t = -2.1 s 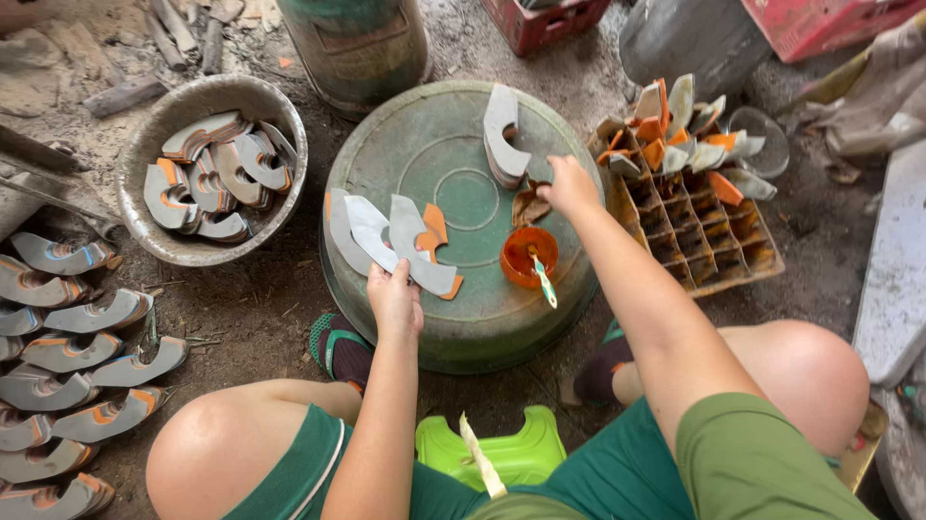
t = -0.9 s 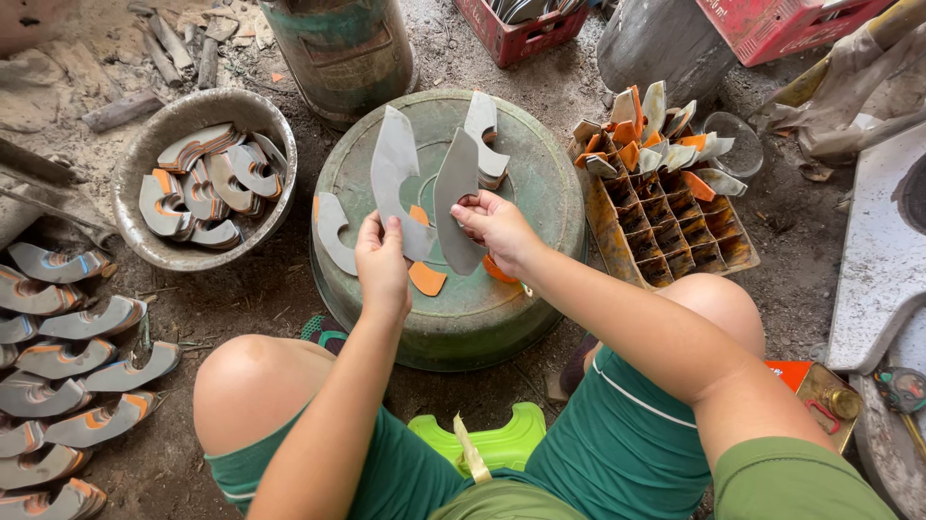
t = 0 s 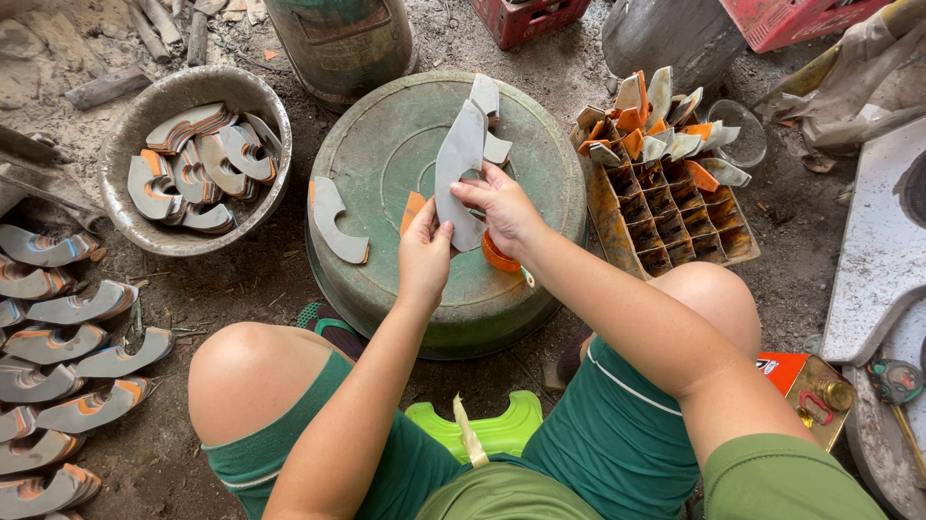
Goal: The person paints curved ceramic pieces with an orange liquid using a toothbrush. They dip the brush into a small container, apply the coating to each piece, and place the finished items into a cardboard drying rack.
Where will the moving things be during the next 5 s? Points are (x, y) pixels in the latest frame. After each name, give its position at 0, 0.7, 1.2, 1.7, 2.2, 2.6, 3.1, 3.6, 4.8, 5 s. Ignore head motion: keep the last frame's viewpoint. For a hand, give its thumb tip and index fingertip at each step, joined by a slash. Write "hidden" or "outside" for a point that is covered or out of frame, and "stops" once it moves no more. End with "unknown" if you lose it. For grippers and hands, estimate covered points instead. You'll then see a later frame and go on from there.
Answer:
pair of curved gray pieces: (457, 173) (470, 172) (471, 175) (445, 170) (458, 202) (470, 202) (474, 203) (475, 207) (467, 196) (448, 202)
green and white toothbrush: (527, 274) (527, 274) (527, 274) (527, 274) (534, 242) (525, 245) (537, 257) (532, 250) (565, 241) (564, 238)
small orange cup: (501, 253) (501, 253) (501, 253) (501, 253) (501, 253) (501, 253) (501, 253) (501, 253) (501, 253) (525, 245)
left hand: (450, 223)/(442, 193) (452, 217)/(453, 195) (435, 201)/(470, 191) (423, 204)/(450, 189) (455, 228)/(463, 218) (469, 231)/(474, 220) (470, 231)/(477, 221) (474, 234)/(479, 222) (466, 222)/(472, 213) (449, 223)/(456, 215)
right hand: (458, 182)/(459, 164) (490, 145)/(483, 152) (491, 144)/(482, 158) (495, 202)/(512, 196) (549, 253)/(550, 250) (538, 265)/(532, 257) (550, 265)/(540, 258) (534, 252)/(532, 259) (574, 252)/(572, 245) (570, 248)/(566, 240)

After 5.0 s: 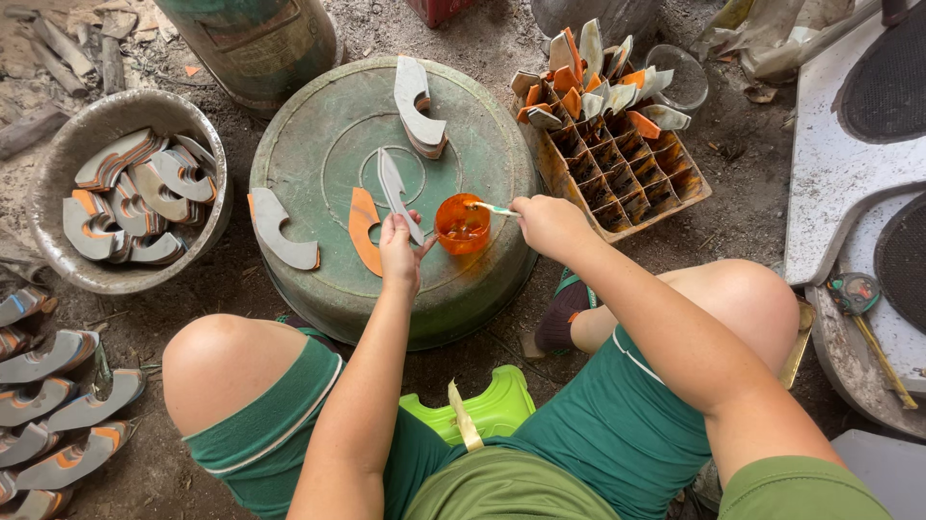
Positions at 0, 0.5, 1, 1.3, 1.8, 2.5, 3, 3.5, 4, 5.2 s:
pair of curved gray pieces: (395, 194) (369, 204) (417, 191) (417, 186) (428, 183) (428, 170) (415, 175) (420, 176) (425, 182) (404, 176)
green and white toothbrush: (502, 211) (499, 213) (502, 201) (499, 201) (499, 215) (486, 200) (497, 190) (500, 190) (496, 212) (478, 192)
small orange cup: (463, 224) (456, 226) (467, 201) stops
left hand: (398, 215)/(405, 206) (372, 224)/(380, 219) (417, 222)/(424, 212) (422, 218)/(427, 205) (434, 212)/(438, 197) (429, 203)/(436, 188) (415, 205)/(425, 195) (426, 208)/(429, 192) (429, 210)/(438, 199) (386, 195)/(406, 183)
right hand: (518, 220)/(514, 213) (517, 218)/(515, 216) (515, 205)/(514, 205) (517, 196)/(514, 209) (518, 231)/(511, 229) (504, 202)/(499, 202) (513, 190)/(509, 192) (534, 182)/(516, 194) (529, 218)/(517, 237) (508, 219)/(513, 208)

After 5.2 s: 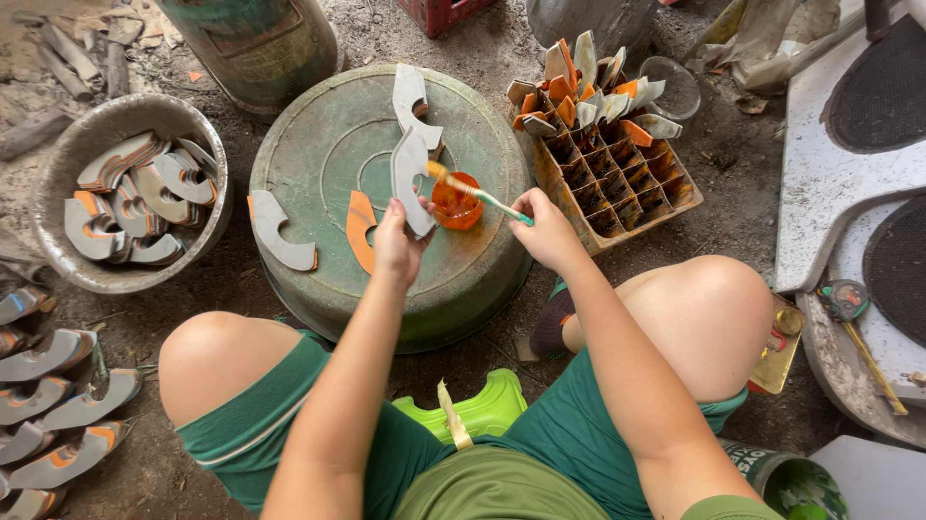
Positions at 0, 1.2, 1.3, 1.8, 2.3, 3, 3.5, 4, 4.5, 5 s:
pair of curved gray pieces: (409, 181) (422, 176) (425, 172) (417, 170) (422, 176) (426, 167) (446, 170) stops
green and white toothbrush: (482, 195) (456, 201) (466, 189) (475, 186) (445, 197) (504, 158) (487, 185) (477, 188) (480, 182) (510, 164)
left hand: (391, 199)/(411, 187) (392, 190)/(424, 191) (391, 189)/(423, 191) (382, 187)/(415, 190) (392, 193)/(424, 195) (393, 183)/(428, 186) (423, 193)/(454, 183) (433, 193)/(457, 180) (430, 191)/(458, 181) (446, 204)/(455, 193)
right hand: (511, 222)/(516, 212) (491, 222)/(485, 208) (491, 221)/(485, 208) (497, 215)/(492, 203) (481, 220)/(476, 204) (516, 196)/(515, 181) (467, 230)/(489, 196) (459, 235)/(480, 198) (461, 235)/(477, 195) (487, 210)/(502, 184)

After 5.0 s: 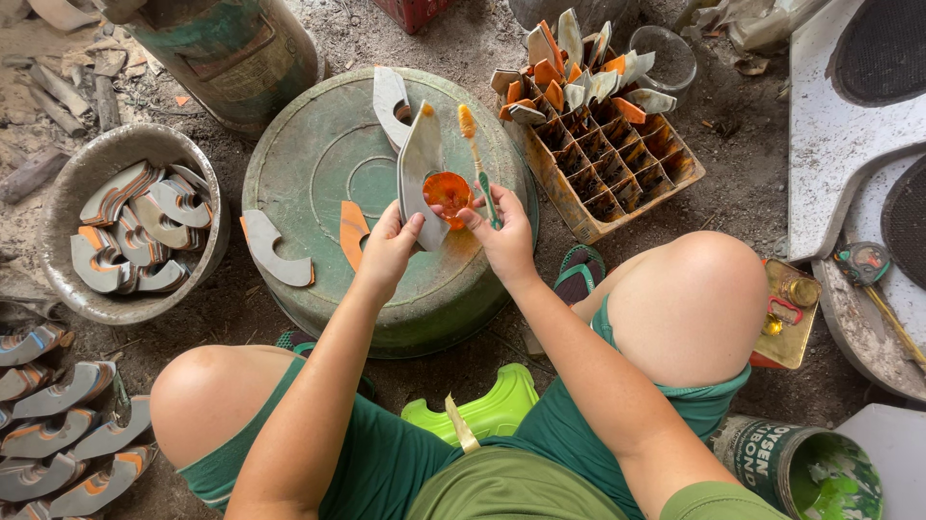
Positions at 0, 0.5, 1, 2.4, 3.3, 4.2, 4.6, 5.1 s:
pair of curved gray pieces: (418, 173) (423, 178) (428, 176) (422, 182) (433, 183) (423, 196) (410, 196) (413, 197)
green and white toothbrush: (479, 166) (449, 187) (469, 172) (448, 188) (472, 171) (489, 157) (458, 189) (518, 152)
left hand: (419, 214)/(428, 201) (431, 220)/(435, 203) (413, 209)/(424, 194) (419, 216)/(436, 213) (421, 218)/(440, 219) (416, 224)/(419, 205) (400, 226)/(400, 203) (394, 224)/(395, 206)
right hand: (460, 215)/(475, 187) (433, 244)/(455, 204) (450, 226)/(471, 196) (432, 242)/(453, 207) (455, 222)/(473, 193) (496, 189)/(496, 186) (479, 210)/(485, 206) (524, 179)/(528, 182)

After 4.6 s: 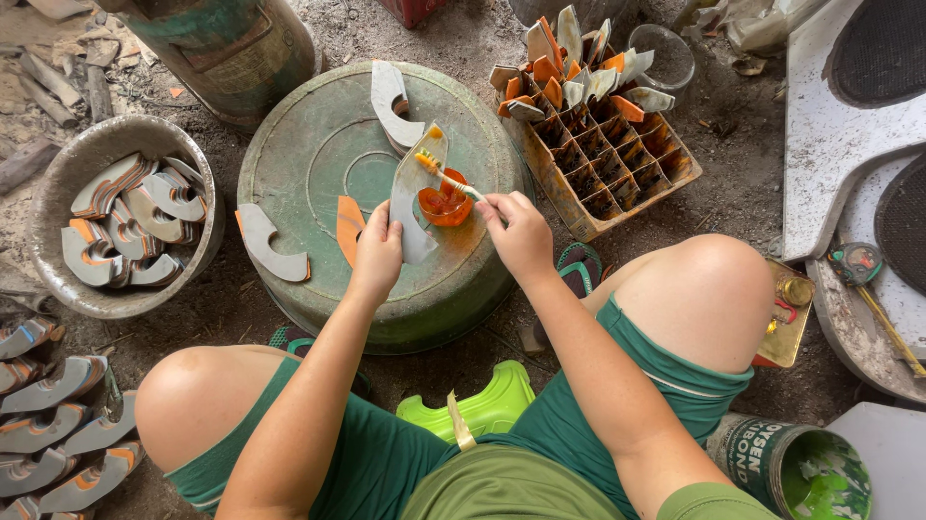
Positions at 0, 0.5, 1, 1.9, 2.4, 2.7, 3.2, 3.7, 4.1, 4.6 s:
pair of curved gray pieces: (411, 191) (413, 192) (401, 185) (406, 188) (408, 190) (404, 186) (385, 187) (419, 213) (410, 211) (427, 212)
green and white toothbrush: (459, 185) (520, 149) (454, 196) (430, 212) (458, 180) (471, 180) (489, 166) (444, 213) (458, 209) (504, 168)
left hand: (400, 221)/(400, 198) (394, 219)/(396, 201) (381, 213)/(382, 196) (384, 214)/(385, 198) (387, 216)/(385, 198) (380, 212)/(381, 193) (381, 223)/(398, 204) (413, 244)/(426, 253) (411, 242)/(415, 256) (418, 245)/(422, 264)
right hand: (480, 205)/(486, 202) (526, 175)/(530, 178) (487, 207)/(490, 203) (467, 216)/(472, 216) (471, 210)/(473, 211) (488, 202)/(492, 199) (503, 191)/(507, 188) (471, 221)/(471, 208) (480, 223)/(480, 213) (494, 204)/(488, 197)

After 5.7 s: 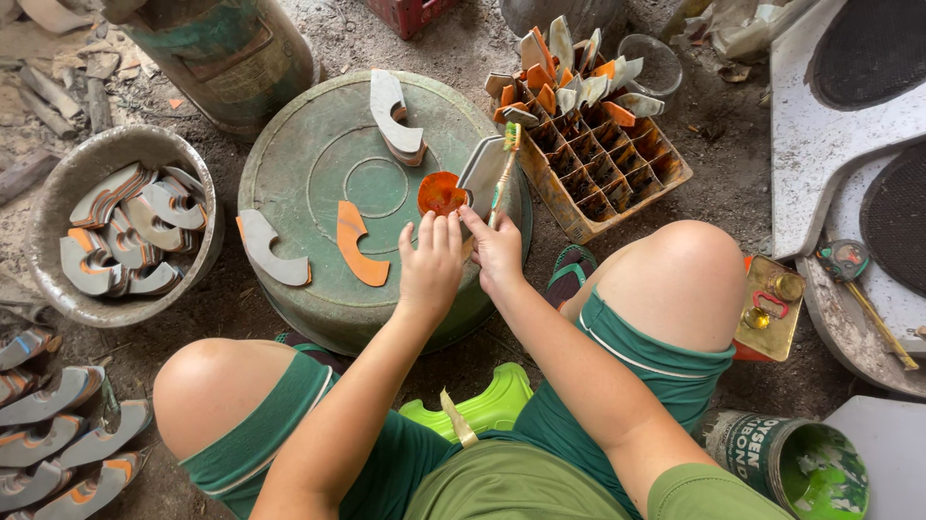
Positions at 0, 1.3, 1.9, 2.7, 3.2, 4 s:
pair of curved gray pieces: (470, 170) (400, 198) (405, 204) (422, 199) stops
green and white toothbrush: (503, 178) (459, 195) (490, 187) (470, 189) (458, 200) (467, 189)
left hand: (454, 245)/(450, 211) (403, 250)/(386, 217) (406, 258)/(391, 229) (397, 254)/(399, 220) stops
right hand: (469, 209)/(480, 219) (474, 190)/(477, 189) (513, 187)/(518, 200) (491, 214)/(498, 213) (487, 209)/(493, 209) (495, 197)/(502, 199)

